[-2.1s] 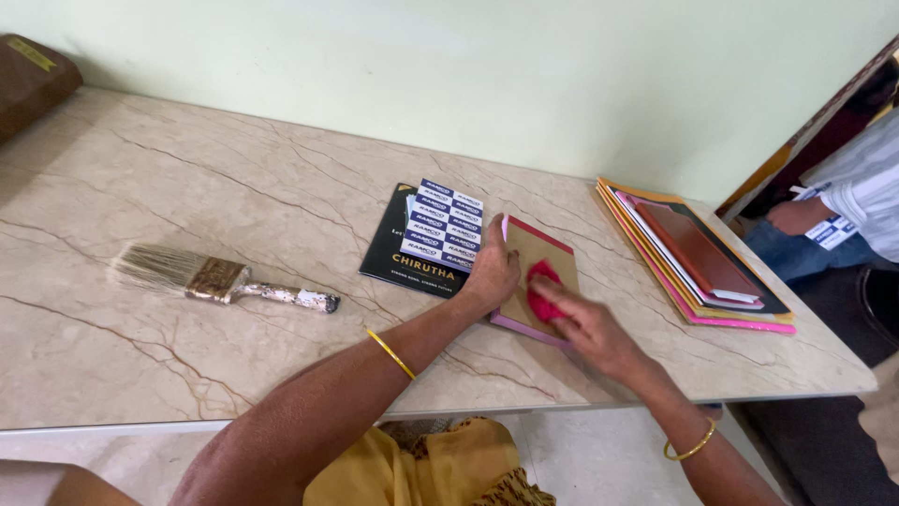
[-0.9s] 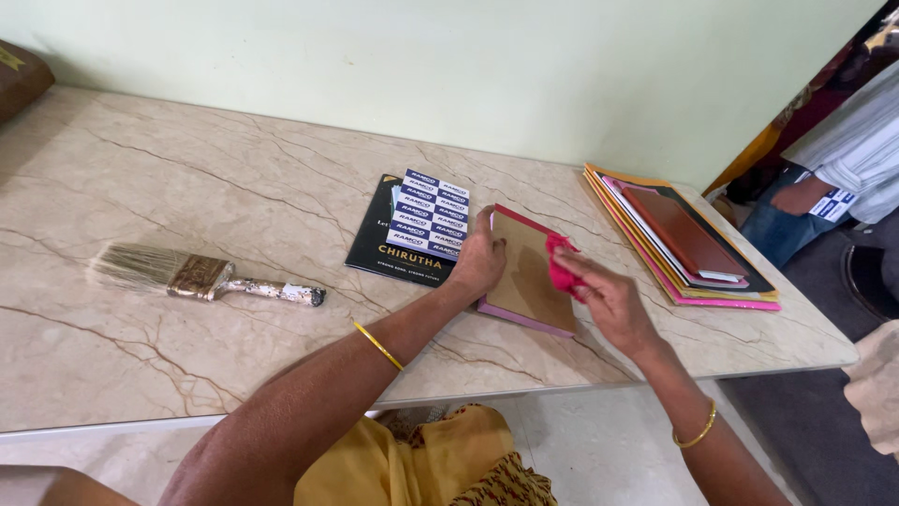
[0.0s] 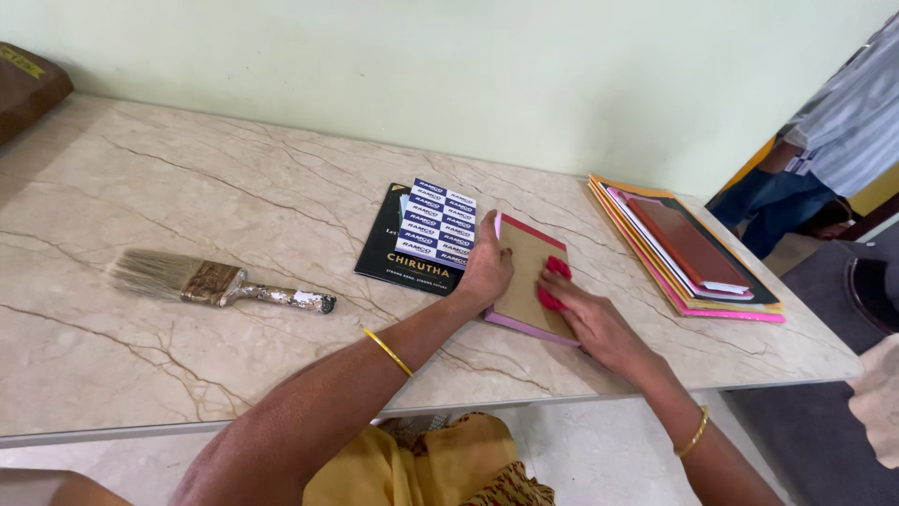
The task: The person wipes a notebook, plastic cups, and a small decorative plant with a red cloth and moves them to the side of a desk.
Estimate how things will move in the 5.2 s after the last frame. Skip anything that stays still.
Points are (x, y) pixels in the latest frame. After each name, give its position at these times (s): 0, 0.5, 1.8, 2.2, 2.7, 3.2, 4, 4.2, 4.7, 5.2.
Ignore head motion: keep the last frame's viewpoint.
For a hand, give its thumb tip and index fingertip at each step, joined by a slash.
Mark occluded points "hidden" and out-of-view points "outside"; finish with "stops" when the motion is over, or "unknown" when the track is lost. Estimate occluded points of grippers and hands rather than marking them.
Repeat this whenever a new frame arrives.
brown notepad with red binding: (531, 281) (578, 278) (747, 205) (740, 214) (739, 224) (726, 228) (764, 248) stops
red cloth: (553, 282) (601, 312) (614, 318) (614, 318) (614, 318) (614, 318) (573, 300) (564, 263) (465, 219) (445, 249)
blue and white Ramco notepad: (438, 224) (438, 224) (438, 224) (438, 224) (438, 224) (438, 224) (437, 232) (459, 263) (467, 265) (465, 248)
left hand: (505, 251)/(488, 210) (518, 228)/(512, 173) (703, 201)/(650, 187) (683, 221)/(668, 186) (683, 232)/(676, 198) (703, 236)/(683, 220) (456, 242)/(429, 214) (451, 249)/(438, 217) (437, 239)/(436, 191) (435, 223)/(436, 185)
right hand: (559, 308)/(540, 276) (622, 330)/(604, 281) (749, 239)/(751, 236) (742, 245)/(743, 244) (745, 244)/(748, 249) (750, 248)/(763, 242) (586, 328)/(572, 308) (579, 268)/(566, 250) (470, 242)/(458, 220) (469, 283)/(448, 261)

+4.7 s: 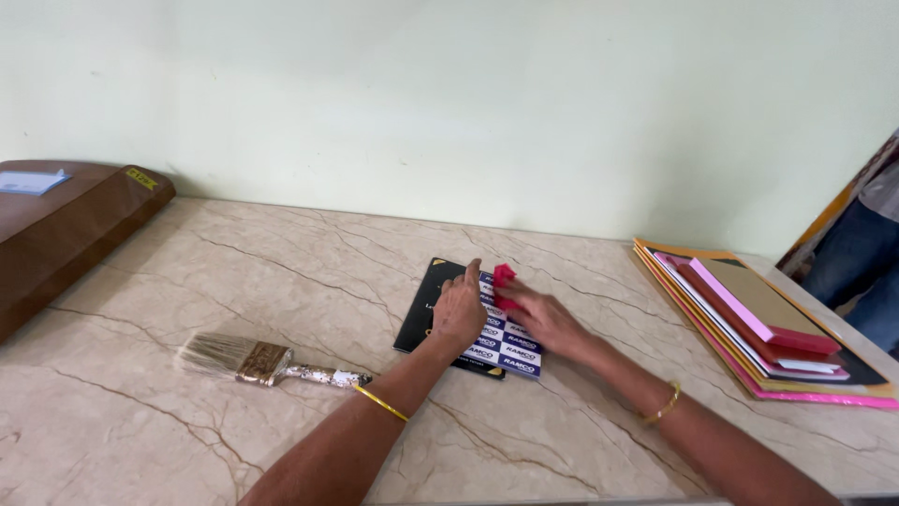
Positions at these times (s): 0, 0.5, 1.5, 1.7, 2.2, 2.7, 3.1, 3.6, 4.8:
red cloth: (504, 287) (485, 315) (593, 276) (583, 270) (530, 260) (517, 274) (556, 284) (571, 296) (561, 285)
blue and white Ramco notepad: (506, 332) (508, 315) (549, 305) (549, 298) (533, 309) (520, 277) (527, 264) (628, 247) (767, 327)
left hand: (475, 306)/(474, 261) (473, 291)/(474, 256) (577, 348)/(541, 252) (573, 298)/(517, 236) (512, 260)/(549, 274) (486, 255)/(518, 255) (476, 249)/(509, 249) (607, 283)/(582, 263) (612, 332)/(625, 325)
right hand: (503, 309)/(493, 289) (501, 350)/(482, 327) (592, 257)/(580, 244) (599, 259)/(574, 238) (532, 284)/(533, 239) (529, 302)/(517, 268) (550, 278)/(533, 274) (661, 249)/(653, 234) (614, 295)/(613, 273)

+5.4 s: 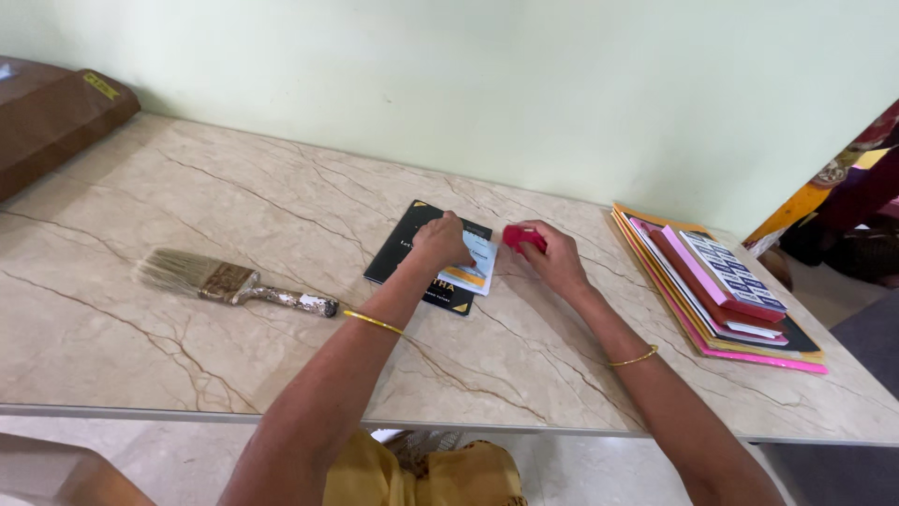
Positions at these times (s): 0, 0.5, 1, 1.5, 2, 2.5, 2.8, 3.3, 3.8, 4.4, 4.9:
red cloth: (523, 238) (479, 265) (523, 242) (548, 232) (551, 220) (494, 255) (513, 270) (497, 244) (482, 242) (450, 270) (414, 247)
small light blue spiral notepad: (471, 263) (461, 281) (476, 276) (510, 221) (495, 217) (458, 188) (529, 203) (670, 205) (718, 264) (727, 269) (727, 269)
left hand: (475, 267)/(451, 233) (464, 245)/(457, 240) (486, 286)/(468, 247) (505, 214)/(496, 202) (487, 202)/(479, 193) (433, 190)/(417, 182) (505, 234)/(500, 223) (526, 299)/(526, 266) (512, 282)/(510, 249) (400, 216)/(403, 205) (400, 235)/(396, 180)
right hand: (523, 244)/(519, 226) (488, 287)/(471, 280) (536, 237)/(526, 230) (552, 208)/(536, 206) (548, 223)/(543, 205) (496, 282)/(482, 247) (539, 222)/(527, 221) (692, 203)/(690, 193) (736, 259)/(743, 250) (466, 262)/(445, 238) (416, 258)/(408, 217)

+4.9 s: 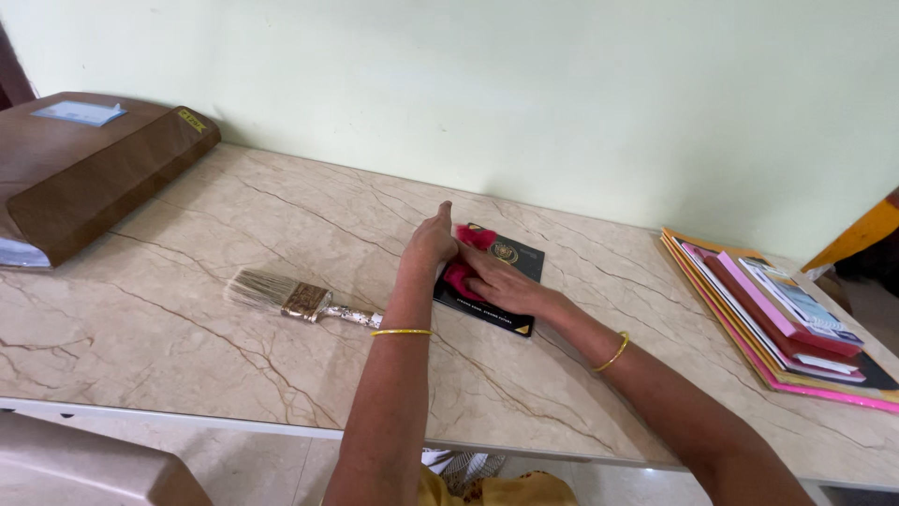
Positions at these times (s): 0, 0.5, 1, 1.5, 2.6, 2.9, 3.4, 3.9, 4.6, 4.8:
red cloth: (466, 263) (473, 295) (514, 283) (533, 262) (588, 272) stops
blue and white Ramco notepad: (801, 305) (801, 305) (801, 305) (801, 305) (801, 305) (783, 278) (801, 281) outside (762, 274) (762, 274)
small light blue spiral notepad: (791, 292) (791, 292) (791, 292) (791, 292) (791, 292) (791, 292) (809, 309) outside (796, 297) (796, 297)
black Chirutha booklet: (490, 278) (490, 278) (517, 263) (550, 246) (660, 234) (714, 251) (719, 248) (781, 273) (781, 300) (781, 300)
left hand: (448, 250)/(444, 198) (448, 252)/(437, 209) (478, 253)/(462, 246) (509, 233)/(500, 229) (616, 228)/(599, 225) (677, 240)/(657, 237) (689, 236)/(670, 234) (768, 259)/(747, 254) (774, 275)/(722, 268) (779, 278)/(729, 268)
right hand: (468, 273)/(459, 234) (484, 325)/(466, 291) (530, 300)/(506, 282) (544, 276)/(533, 240) (776, 259)/(780, 246) (773, 306)/(790, 290) (816, 333)/(806, 299) outside (876, 293)/(852, 291) (826, 295)/(812, 294)

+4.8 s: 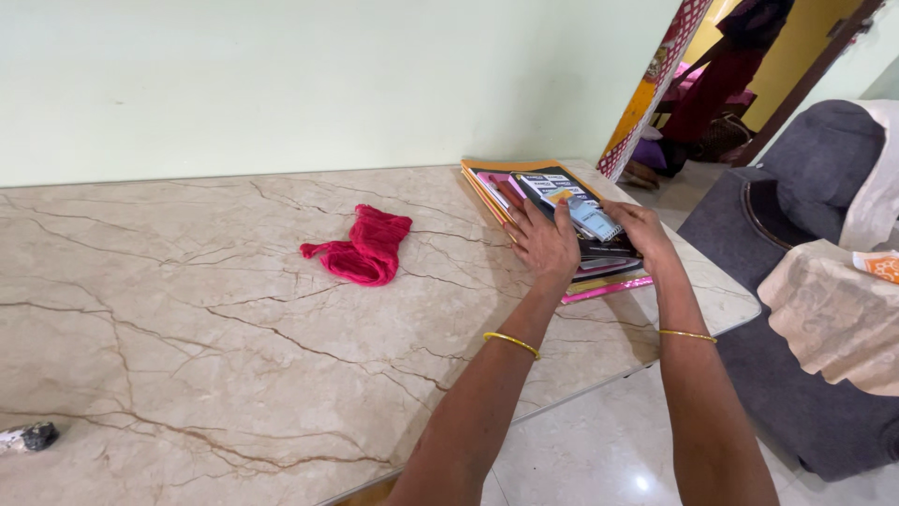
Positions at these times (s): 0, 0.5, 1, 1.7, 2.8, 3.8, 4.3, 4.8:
red cloth: (365, 246) (365, 246) (365, 246) (318, 218) outside outside (407, 307) (350, 208)
worn paintbrush: (17, 439) (17, 439) (17, 439) outside outside outside outside outside
left hand: (561, 202)/(520, 201) (576, 203)/(536, 195) (584, 223)/(512, 170) outside outside outside outside outside
right hand: (609, 206)/(601, 206) (635, 189)/(603, 200) (539, 192)/(524, 176) (317, 227)/(308, 204) outside outside (372, 357)/(351, 320) (302, 220)/(328, 200)

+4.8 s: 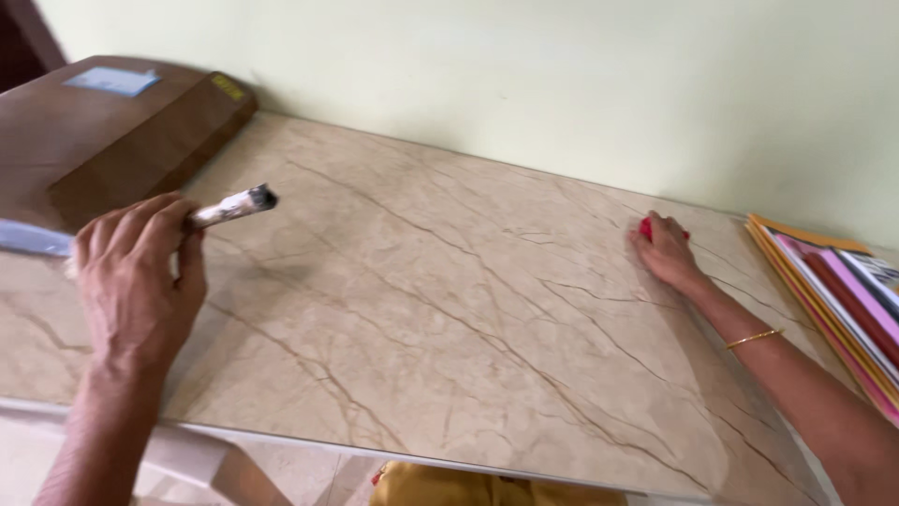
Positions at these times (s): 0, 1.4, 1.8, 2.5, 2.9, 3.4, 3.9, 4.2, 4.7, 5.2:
red cloth: (655, 229) (355, 436) outside outside outside outside outside outside outside outside
worn paintbrush: (155, 229) outside outside outside outside stops
left hand: (192, 229)/(184, 218) (141, 288)/(110, 255) outside outside outside outside outside outside outside outside
right hand: (623, 229)/(642, 217) (420, 431)/(369, 463) outside (535, 505)/(511, 493) outside outside outside outside outside outside

